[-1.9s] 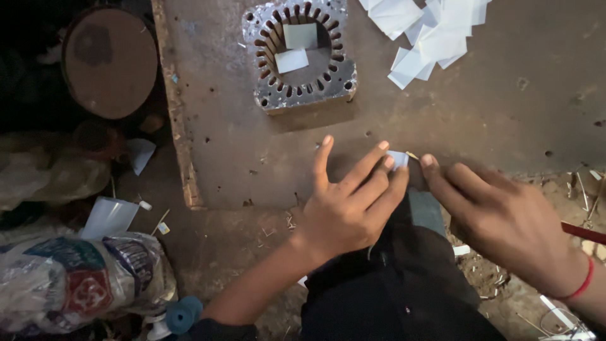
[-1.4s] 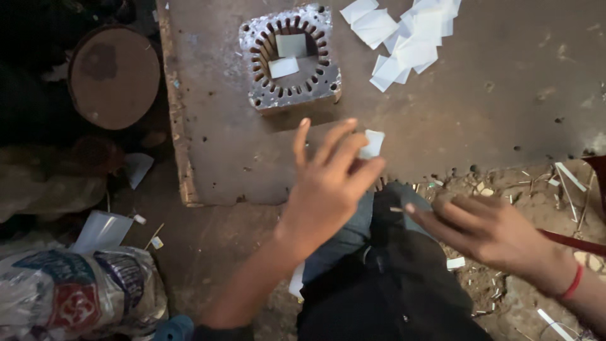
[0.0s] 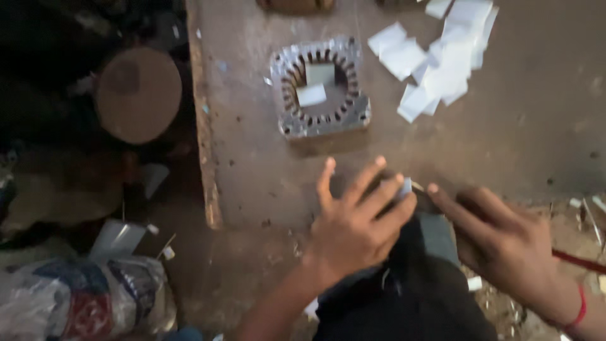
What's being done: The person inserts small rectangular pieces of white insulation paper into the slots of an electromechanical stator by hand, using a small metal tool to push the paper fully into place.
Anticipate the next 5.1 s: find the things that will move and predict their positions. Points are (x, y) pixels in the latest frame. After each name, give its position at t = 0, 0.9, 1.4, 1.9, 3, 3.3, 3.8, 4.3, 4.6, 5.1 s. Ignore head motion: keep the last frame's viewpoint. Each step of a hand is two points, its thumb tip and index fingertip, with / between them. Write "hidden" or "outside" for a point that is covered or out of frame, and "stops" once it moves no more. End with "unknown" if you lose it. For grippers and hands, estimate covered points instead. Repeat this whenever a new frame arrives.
small flat screwdriver: (423, 189) (419, 188) (471, 176) (503, 160) (517, 165) (525, 161) (514, 165) (437, 171) (422, 193) (424, 186)
white insulation paper piece: (401, 188) (398, 192) (399, 202) hidden (322, 83) stops
white insulation paper piece: (412, 104) (412, 104) (412, 104) (412, 104) (412, 104) (418, 104) (396, 166) (399, 175) (403, 184) (400, 181)
left hand: (402, 219)/(414, 195) (406, 221)/(408, 198) (405, 212)/(405, 202) (400, 191)/(394, 184) (414, 127)/(413, 114) (420, 144)/(412, 127) (385, 188)/(401, 173) (391, 201)/(408, 186) (399, 215)/(410, 193) (404, 218)/(408, 196)
right hand: (466, 223)/(434, 189) (470, 232)/(431, 189) (494, 198)/(471, 175) (515, 173)/(507, 156) (526, 175)/(515, 162) (530, 170)/(518, 159) (519, 176)/(506, 163) (478, 200)/(452, 173) (465, 226)/(424, 189) (476, 238)/(435, 195)

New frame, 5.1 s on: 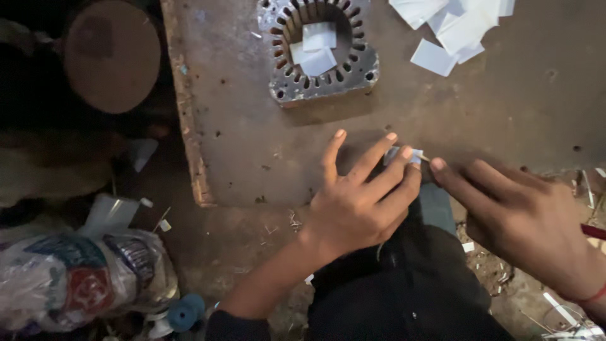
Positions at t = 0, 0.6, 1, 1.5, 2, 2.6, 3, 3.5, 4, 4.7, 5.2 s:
small flat screwdriver: (428, 160) (401, 225) (411, 230) (451, 179) (424, 168) (489, 159) (472, 136) (474, 146) (493, 120) (517, 128) (422, 158)
white insulation paper piece: (405, 156) (403, 156) (402, 156) (404, 172) (402, 170) (404, 170) (399, 165) (402, 173) (326, 27) (326, 65) (326, 65)
white insulation paper piece: (433, 58) (433, 58) (433, 58) (433, 58) (433, 58) (433, 58) (433, 58) (433, 58) (433, 58) (409, 120) (400, 156)
left hand: (407, 195)/(413, 172) (407, 192)/(405, 176) (398, 185)/(404, 166) (403, 205)/(412, 187) (404, 198)/(410, 178) (415, 204)/(415, 176) (413, 192)/(411, 183) (397, 192)/(404, 182) (320, 37)/(320, 13) (414, 154)/(414, 128) (399, 189)/(410, 167)
right hand: (481, 214)/(440, 170) (442, 252)/(414, 225) (436, 254)/(422, 232) (484, 205)/(465, 182) (477, 213)/(436, 172) (507, 172)/(488, 154) (494, 153)/(471, 134) (494, 158)/(475, 151) (508, 139)/(486, 129) (526, 143)/(504, 138) (472, 193)/(434, 161)

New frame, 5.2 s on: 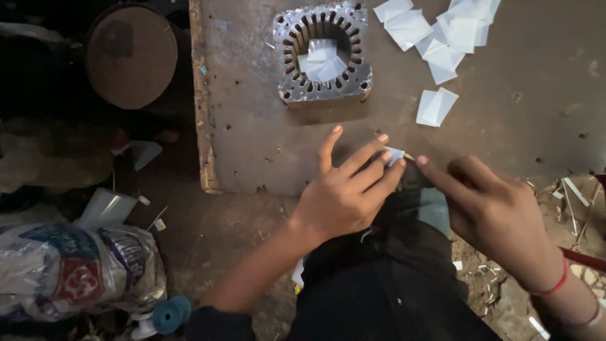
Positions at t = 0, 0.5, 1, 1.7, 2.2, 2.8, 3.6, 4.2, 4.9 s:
small flat screwdriver: (411, 158) (406, 156) (402, 212) (408, 172) (406, 185) (479, 131) (500, 123) (478, 123) (455, 123)
white insulation paper piece: (391, 155) (387, 155) (386, 148) (387, 163) (386, 167) (324, 41) stops
white insulation paper piece: (429, 107) (429, 107) (429, 107) (429, 107) (429, 107) (429, 107) (419, 134) (419, 132) (395, 125)
white insulation paper piece: (444, 104) (444, 104) (444, 104) (444, 104) (444, 104) (444, 104) (413, 92) (428, 45) (428, 45)
left hand: (388, 185)/(399, 165) (393, 184)/(395, 156) (387, 175)/(389, 166) (377, 200)/(393, 177) (388, 198)/(390, 177) (388, 109)/(400, 82) (411, 129)/(403, 118) (404, 123)/(408, 107) (399, 148)/(400, 128)
right hand: (454, 192)/(421, 161) (448, 201)/(418, 160) (453, 237)/(417, 206) (456, 209)/(421, 169) (467, 198)/(424, 176) (491, 146)/(485, 126) (505, 135)/(505, 115) (455, 165)/(445, 139) (474, 126)/(459, 98)

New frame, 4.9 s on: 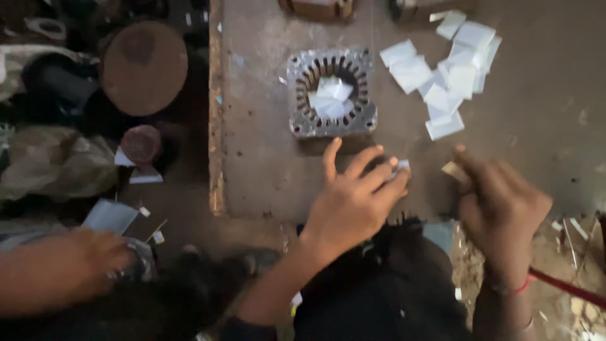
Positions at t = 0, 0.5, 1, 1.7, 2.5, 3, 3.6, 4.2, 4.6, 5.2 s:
small flat screwdriver: (454, 171) (444, 186) (441, 190) (421, 186) (409, 192) (411, 194) (403, 214) (421, 249) (398, 200) (458, 174)
white insulation paper piece: (400, 169) (392, 168) (390, 177) (391, 179) (389, 184) (388, 186) (389, 190) (373, 194) (379, 190) (378, 211)
left hand: (403, 191)/(405, 173) (388, 190)/(399, 178) (387, 197)/(398, 186) (394, 215)/(405, 191) (388, 209)/(398, 187) (383, 214)/(400, 188) (388, 220)/(400, 196) (384, 220)/(386, 196) (382, 220)/(383, 202) (380, 227)/(382, 215)
right hand: (472, 175)/(458, 150) (464, 176)/(460, 165) (452, 186)/(451, 164) (458, 222)/(428, 180) (448, 226)/(419, 193) (459, 213)/(424, 191) (453, 231)/(411, 215) (451, 273)/(432, 249) (439, 240)/(407, 197) (469, 202)/(453, 179)

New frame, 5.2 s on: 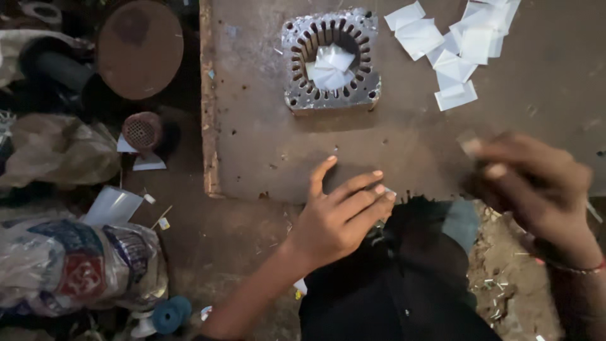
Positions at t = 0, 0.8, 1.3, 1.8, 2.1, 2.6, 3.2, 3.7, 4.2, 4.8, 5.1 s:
small flat screwdriver: (472, 151) (516, 131) (514, 128) (510, 133) (513, 137) (428, 179) (415, 192) (440, 188) (431, 167) (422, 172) (420, 182)
white insulation paper piece: (386, 192) (346, 63) stops
white insulation paper piece: (455, 96) (455, 96) (441, 112) (428, 127) (422, 138) (405, 169) (398, 169) (410, 193) (397, 161) (405, 160) (399, 159)
white insulation paper piece: (455, 69) (455, 69) (464, 68) (429, 94) stops
left hand: (389, 209)/(391, 195) (451, 135)/(456, 105) (451, 99)/(451, 87) (413, 155)/(421, 126) (416, 170)/(416, 140) (406, 208)/(415, 179) (404, 200)/(406, 174) (401, 190)/(404, 174) (418, 207)/(412, 164) (403, 197)/(408, 170) (399, 198)/(410, 160)
right hand: (484, 180)/(468, 156) (519, 149)/(512, 133) (521, 143)/(509, 128) (516, 151)/(506, 137) (516, 157)/(511, 140) (480, 214)/(441, 179) (467, 225)/(428, 197) (477, 215)/(454, 190) (469, 201)/(445, 169) (459, 216)/(433, 168) (469, 209)/(435, 175)

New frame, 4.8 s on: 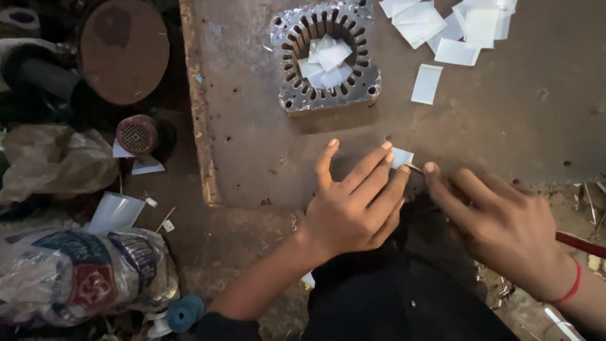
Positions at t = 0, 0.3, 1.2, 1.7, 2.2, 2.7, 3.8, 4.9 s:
small flat screwdriver: (417, 169) (416, 178) (518, 112) (508, 115) (536, 111) (572, 105) (484, 130) (525, 115)
white insulation paper piece: (398, 158) (392, 157) (326, 54) stops
white insulation paper piece: (426, 84) (426, 84) (426, 84) (426, 84) (426, 84) (426, 84) (426, 84) (411, 111)
left hand: (398, 197)/(401, 169) (394, 198)/(403, 158) (344, 54)/(342, 33) (374, 84)/(326, 28) (422, 205)/(433, 201) (384, 214)/(387, 207) (375, 229)/(387, 222) (417, 143)/(408, 132)
right hand: (457, 213)/(428, 165) (467, 204)/(430, 171) (529, 134)/(512, 122) (518, 134)/(499, 127) (548, 138)/(526, 126) (577, 129)/(554, 119) (496, 147)/(478, 148) (527, 135)/(506, 138)

